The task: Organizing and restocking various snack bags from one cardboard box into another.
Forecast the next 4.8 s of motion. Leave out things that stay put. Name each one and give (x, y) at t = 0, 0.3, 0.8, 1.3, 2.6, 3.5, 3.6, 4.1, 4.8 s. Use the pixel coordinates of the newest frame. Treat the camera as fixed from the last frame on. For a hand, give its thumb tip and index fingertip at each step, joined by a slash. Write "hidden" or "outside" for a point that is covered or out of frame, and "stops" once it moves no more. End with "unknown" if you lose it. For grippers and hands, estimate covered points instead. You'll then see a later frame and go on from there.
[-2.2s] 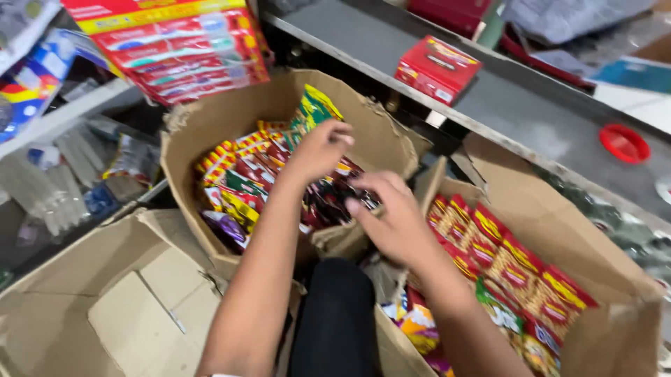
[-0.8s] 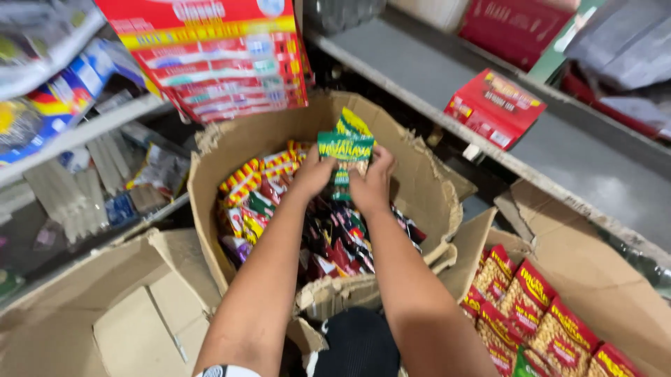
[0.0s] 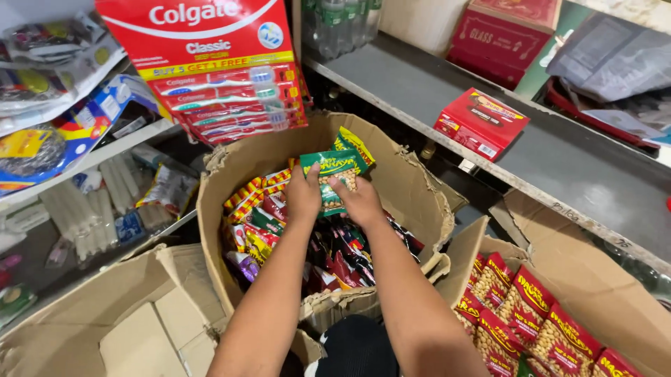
green Nagaraya garlic nut bag: (333, 180) (330, 183) (333, 184) (360, 176) outside outside outside outside outside
left hand: (315, 165)/(309, 169) (306, 166)/(308, 171) (317, 177)/(325, 177) (344, 160)/(331, 154) outside/(560, 351) outside/(569, 375) outside outside outside/(555, 371)
right hand: (330, 179)/(332, 182) (328, 185)/(332, 184) (340, 179)/(343, 179) (374, 171)/(388, 158) outside outside outside outside outside/(554, 370)

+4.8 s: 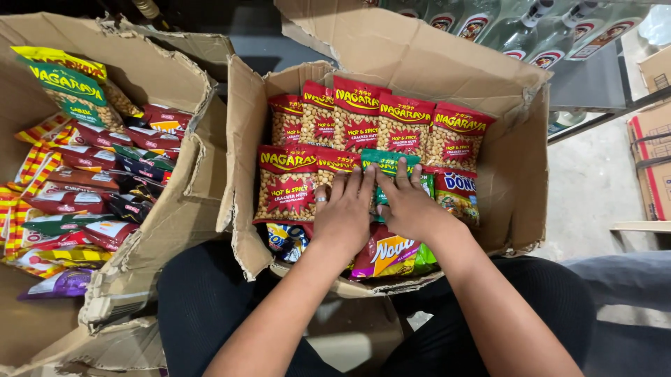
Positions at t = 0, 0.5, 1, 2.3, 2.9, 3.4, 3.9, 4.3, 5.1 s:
green Nagaraya garlic nut bag: (74, 95) (74, 95) (74, 95) (74, 95) (74, 95) (70, 81) (101, 94) (105, 93) (82, 81)
left hand: (368, 210)/(367, 170) (369, 217)/(351, 167) (356, 193)/(353, 166) (372, 195)/(373, 168) (300, 171)/(278, 107) (17, 87)/(4, 75) (92, 120)/(63, 108) (50, 110)/(39, 110) (13, 96)/(46, 95)
right hand: (379, 209)/(375, 165) (382, 210)/(371, 168) (387, 195)/(384, 168) (382, 197)/(380, 176) (290, 207)/(272, 132) (40, 118)/(25, 79) (70, 140)/(78, 116) (69, 100)/(69, 87) (38, 130)/(30, 47)

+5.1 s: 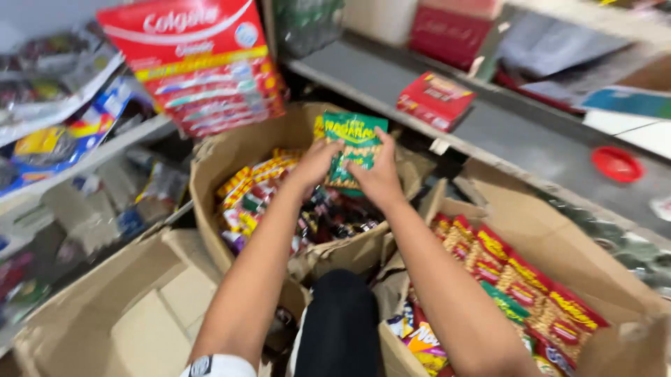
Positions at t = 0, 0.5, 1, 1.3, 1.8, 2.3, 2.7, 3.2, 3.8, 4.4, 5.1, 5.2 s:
green Nagaraya garlic nut bag: (351, 150) (515, 230) (554, 310) (557, 339) (540, 340) (543, 347) (554, 349) (556, 352) (552, 349) (551, 349) (556, 345) (558, 349)
left hand: (345, 144)/(347, 150) (510, 209)/(503, 202) (531, 316)/(527, 291) (539, 345)/(535, 308) (503, 354)/(522, 336) (496, 356)/(525, 337) (507, 360)/(537, 329) (510, 367)/(523, 321) (503, 366)/(521, 323) (503, 366)/(520, 322) (483, 337)/(496, 299) (463, 300)/(473, 277)
right hand: (350, 164)/(380, 133) (514, 248)/(573, 219) (575, 327)/(599, 306) (570, 344)/(593, 328) (521, 350)/(531, 324) (525, 362)/(532, 334) (519, 348)/(540, 324) (515, 347)/(532, 326) (510, 346)/(527, 324) (507, 345)/(525, 323) (496, 332)/(530, 307) (486, 315)/(516, 290)

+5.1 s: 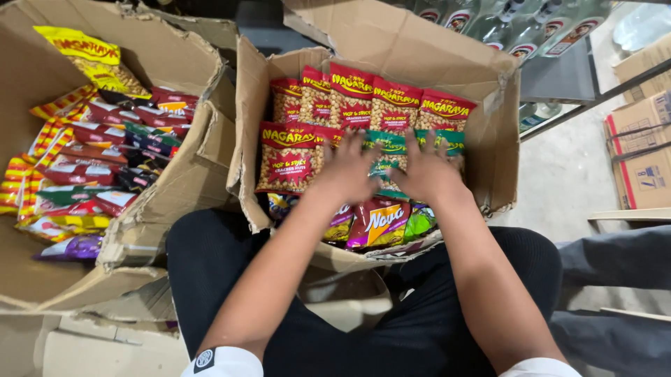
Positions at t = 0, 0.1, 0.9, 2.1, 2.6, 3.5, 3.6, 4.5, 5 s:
left hand: (378, 188)/(378, 142) (349, 162)/(350, 130) (331, 130)/(293, 104) (357, 145)/(347, 114) (356, 143)/(347, 111) (356, 144)/(347, 113) (356, 143)/(347, 113) (356, 142)/(347, 113) (373, 143)/(349, 110)
right hand: (387, 176)/(413, 130) (371, 167)/(391, 122) (361, 191)/(374, 144) (363, 144)/(386, 113) (411, 124)/(439, 111) (414, 123)/(421, 117) (414, 121)/(429, 114) (411, 126)/(425, 122) (422, 127)/(426, 105)

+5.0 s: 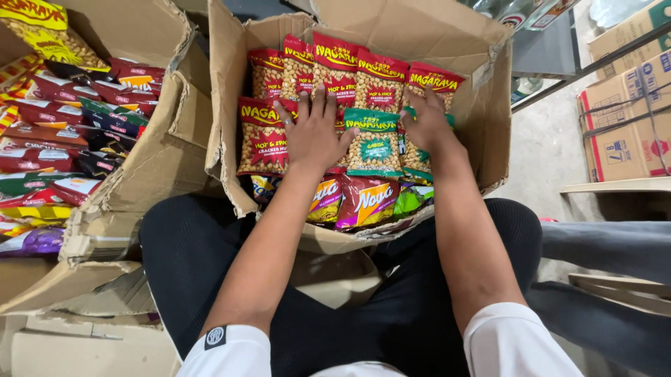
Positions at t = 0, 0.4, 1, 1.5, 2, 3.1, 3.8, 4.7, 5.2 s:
green Nagaraya garlic nut bag: (372, 142) (372, 142) (369, 144) (372, 143) (371, 143) (372, 144) (386, 166) stops
yellow Nagaraya original nut bag: (44, 32) (44, 32) (44, 32) (44, 32) (44, 32) (44, 32) (44, 32) (37, 36) (49, 46)
left hand: (356, 128)/(330, 92) (357, 135)/(344, 106) (323, 166)/(324, 133) (348, 165)/(337, 130) (317, 175)/(293, 130) (323, 174)/(291, 129) (46, 58)/(47, 38) (53, 67)/(19, 58) outside/(29, 39)
right hand: (406, 109)/(409, 86) (404, 149)/(410, 119) (350, 182)/(350, 135) (354, 187)/(350, 138) (352, 189)/(351, 138) (351, 189)/(350, 138) (227, 104)/(221, 80) (28, 51)/(24, 21) (30, 21)/outside

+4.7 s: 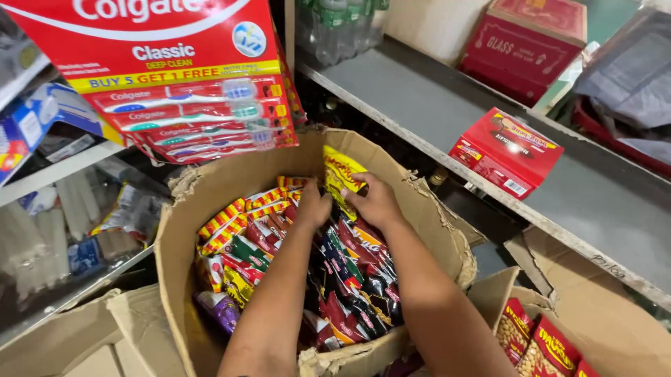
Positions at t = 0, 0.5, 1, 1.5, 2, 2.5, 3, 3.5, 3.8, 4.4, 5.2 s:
yellow Nagaraya original nut bag: (344, 180) (354, 195) (459, 262) outside outside outside outside outside outside outside outside
left hand: (328, 193)/(314, 176) (329, 174)/(341, 181) (419, 224)/(419, 210) outside outside outside outside outside outside outside outside
right hand: (344, 192)/(354, 176) (367, 185)/(378, 169) (433, 312)/(514, 233) outside outside outside outside outside outside outside outside

